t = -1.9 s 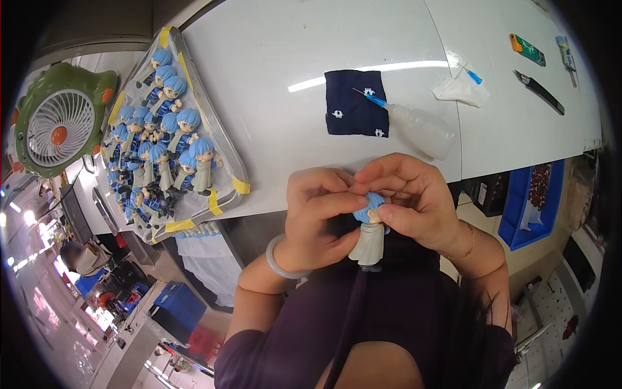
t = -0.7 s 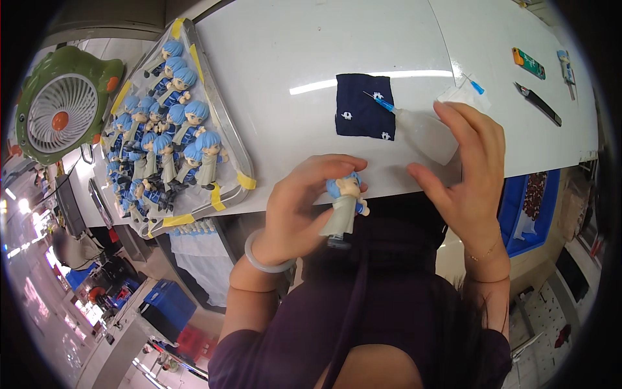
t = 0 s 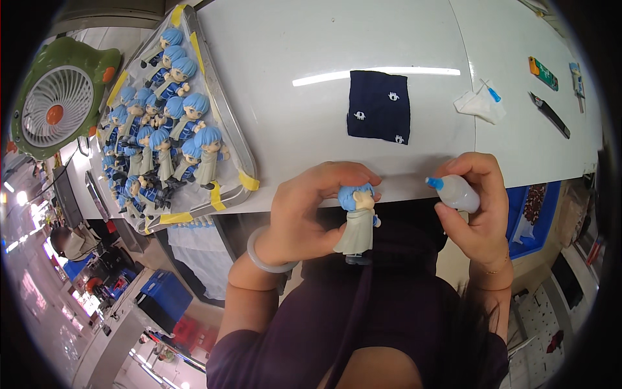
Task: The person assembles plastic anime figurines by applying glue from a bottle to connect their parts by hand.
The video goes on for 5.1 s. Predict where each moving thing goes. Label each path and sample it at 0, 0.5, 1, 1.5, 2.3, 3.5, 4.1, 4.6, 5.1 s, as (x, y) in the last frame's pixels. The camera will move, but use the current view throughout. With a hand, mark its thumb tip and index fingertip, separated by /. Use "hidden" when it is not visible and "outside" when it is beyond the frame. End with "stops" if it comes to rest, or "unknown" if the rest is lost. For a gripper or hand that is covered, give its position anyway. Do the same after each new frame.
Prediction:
blue-haired anime figurine: (358, 223) (354, 227) (357, 226) (359, 227) (341, 235) (376, 203) (192, 245) hidden hidden
translucent glue bottle with blue needle tip: (456, 193) (448, 191) (442, 196) (444, 200) (440, 128) stops
left hand: (370, 219)/(363, 178) (368, 220)/(362, 181) (369, 222)/(361, 180) (366, 222)/(363, 180) (361, 219)/(334, 198) (348, 186)/(359, 160) (176, 249)/(158, 218) (89, 140)/(85, 128) unknown
right hand: (441, 211)/(448, 166) (454, 189)/(453, 166) (458, 196)/(449, 175) (453, 200)/(450, 182) (425, 207)/(421, 177) (376, 229)/(375, 228) (370, 241)/(367, 248) (361, 213)/(350, 210) (358, 219)/(346, 213)

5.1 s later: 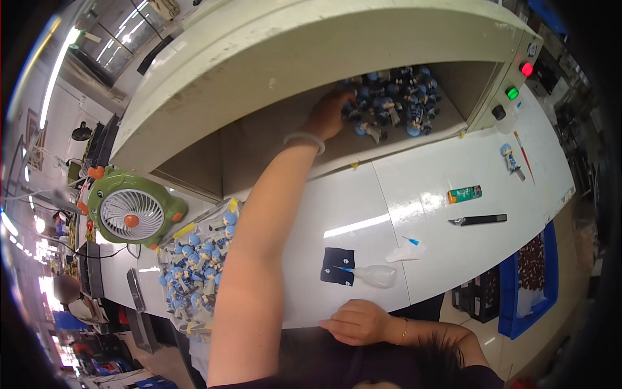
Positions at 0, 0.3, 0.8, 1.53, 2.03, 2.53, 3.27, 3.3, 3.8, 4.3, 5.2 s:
translucent glue bottle with blue needle tip: (375, 276) (375, 276) (375, 276) (375, 276) (375, 276) (382, 286) (383, 302) (384, 302) (381, 305) (381, 308) (379, 312)
blue-haired anime figurine: (351, 95) (321, 116) (329, 331) (340, 336) (324, 334) (325, 327) (327, 326) (328, 326) (331, 329) (336, 327) (337, 328)
left hand: (346, 112)/(352, 101) (321, 128)/(322, 115) (319, 310)/(327, 321) (332, 340)/(339, 314) (309, 325)/(331, 315) (311, 316)/(333, 309) (316, 315)/(337, 308) (317, 316)/(337, 307) (319, 323)/(333, 312) (327, 324)/(334, 309) (322, 324)/(338, 311)
right hand: (336, 330)/(326, 325) (338, 333)/(329, 328) (338, 349)/(342, 340) (348, 353)/(344, 355) (375, 295)/(375, 271) (385, 294)/(381, 274) (391, 301)/(382, 289) (391, 301)/(382, 289) (393, 305)/(380, 294) (392, 308)/(378, 301) (394, 314)/(380, 310)

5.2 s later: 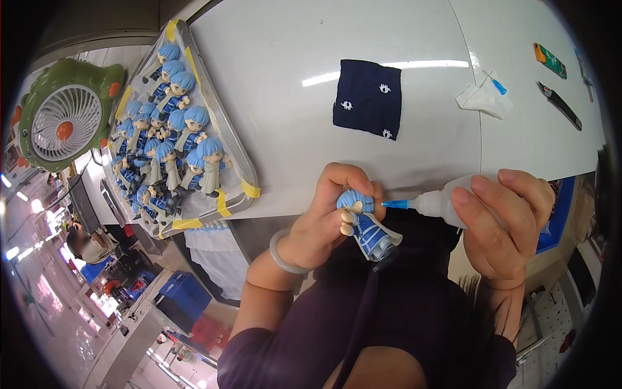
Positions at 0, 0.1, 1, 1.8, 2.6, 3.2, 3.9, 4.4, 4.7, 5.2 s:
translucent glue bottle with blue needle tip: (451, 203) (452, 204) (453, 200) (442, 216) (455, 126) (439, 119) stops
blue-haired anime figurine: (366, 227) (367, 227) (342, 240) (350, 242) (352, 235) (388, 234) (385, 243) (386, 244) (387, 250) (402, 244)
left hand: (339, 221)/(365, 187) (339, 222)/(366, 188) (322, 209)/(362, 202) (329, 219)/(359, 197) (330, 214)/(358, 188) (364, 246)/(360, 193) (373, 230)/(388, 214) (369, 231)/(385, 214) (352, 235)/(387, 224) (373, 267)/(382, 209)
right hand: (470, 211)/(456, 202) (476, 210)/(457, 204) (466, 196)/(459, 178) (444, 226)/(442, 219) (474, 146)/(466, 114) (391, 262)/(409, 241) (392, 262)/(404, 250) (389, 264)/(405, 251) (382, 278)/(408, 260) (387, 277)/(419, 234)

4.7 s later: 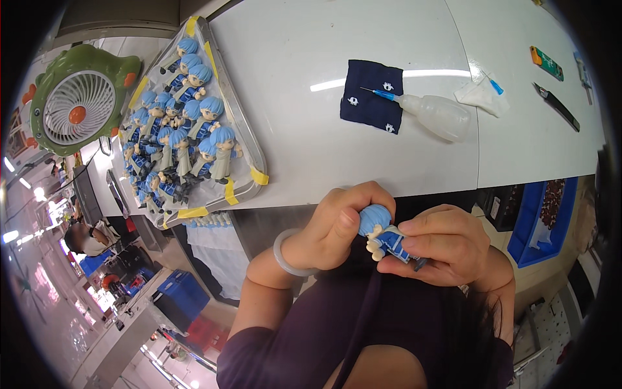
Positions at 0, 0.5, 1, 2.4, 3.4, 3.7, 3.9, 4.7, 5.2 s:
translucent glue bottle with blue needle tip: (436, 116) (436, 116) (436, 116) (436, 116) (447, 185) (441, 187) (438, 188) (423, 198) (424, 201)
blue-haired anime figurine: (388, 237) (402, 232) (394, 230) (378, 235) (340, 219) (341, 222) (339, 221) (333, 220) (333, 221)
left hand: (355, 217)/(388, 215) (374, 255)/(383, 198) (347, 226)/(381, 193) (360, 213)/(378, 187) (326, 188)/(354, 189) (335, 206)/(354, 193) (335, 211)/(353, 193) (325, 193)/(350, 192) (326, 202)/(349, 193)
right hand: (383, 268)/(408, 245) (387, 266)/(419, 221) (385, 269)/(411, 238) (375, 276)/(405, 254) (436, 195)/(443, 158) (430, 195)/(436, 161) (429, 196)/(434, 160) (450, 198)/(431, 180) (441, 196)/(435, 181)

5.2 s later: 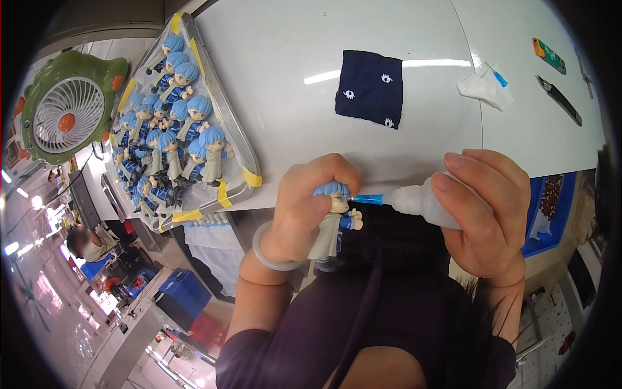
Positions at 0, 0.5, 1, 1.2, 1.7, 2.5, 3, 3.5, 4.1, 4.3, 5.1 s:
translucent glue bottle with blue needle tip: (428, 201) (420, 202) (414, 204) (413, 205) (441, 202) (443, 103) stops
blue-haired anime figurine: (331, 224) (329, 223) (327, 222) (327, 222) (318, 220) (328, 208) (343, 180) (131, 200) hidden hidden hidden
left hand: (323, 204)/(347, 192) (320, 196)/(347, 190) (319, 199)/(346, 191) (318, 198)/(346, 190) (299, 197)/(340, 192) (295, 177)/(334, 165) (307, 169)/(336, 137) (121, 210)/(110, 186) (103, 135)/(100, 129) (124, 123)/(128, 119) unknown
right hand: (445, 194)/(440, 182) (445, 194)/(433, 186) (430, 196)/(425, 189) (429, 198)/(426, 192) (455, 192)/(461, 174) (435, 136)/(436, 92) (370, 203)/(360, 202) (377, 201)/(369, 200) (368, 196)/(363, 193) (361, 205)/(354, 201) (362, 225)/(355, 215)

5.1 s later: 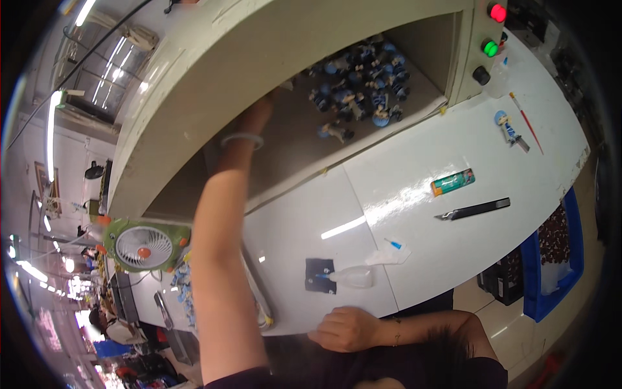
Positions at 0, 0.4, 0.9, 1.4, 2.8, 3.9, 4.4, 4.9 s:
translucent glue bottle with blue needle tip: (354, 277) (354, 277) (354, 277) (354, 277) (351, 313) (349, 323) (345, 325) (339, 327)
blue-haired anime figurine: (285, 86) (315, 321) (321, 340) (315, 347) (299, 338) (302, 335) (305, 332) (306, 331)
left hand: (274, 92)/(270, 82) (301, 322)/(299, 311) (310, 342)/(311, 318) (303, 353)/(324, 331) (286, 333)/(305, 323) (288, 337)/(302, 319) (295, 344)/(302, 320) (297, 345)/(302, 321)
right hand: (323, 342)/(317, 336) (327, 354)/(329, 329) (330, 356)/(320, 347) (320, 370)/(314, 352) (346, 326)/(344, 302) (364, 318)/(341, 313) (358, 320)/(340, 317) (353, 325)/(335, 321)

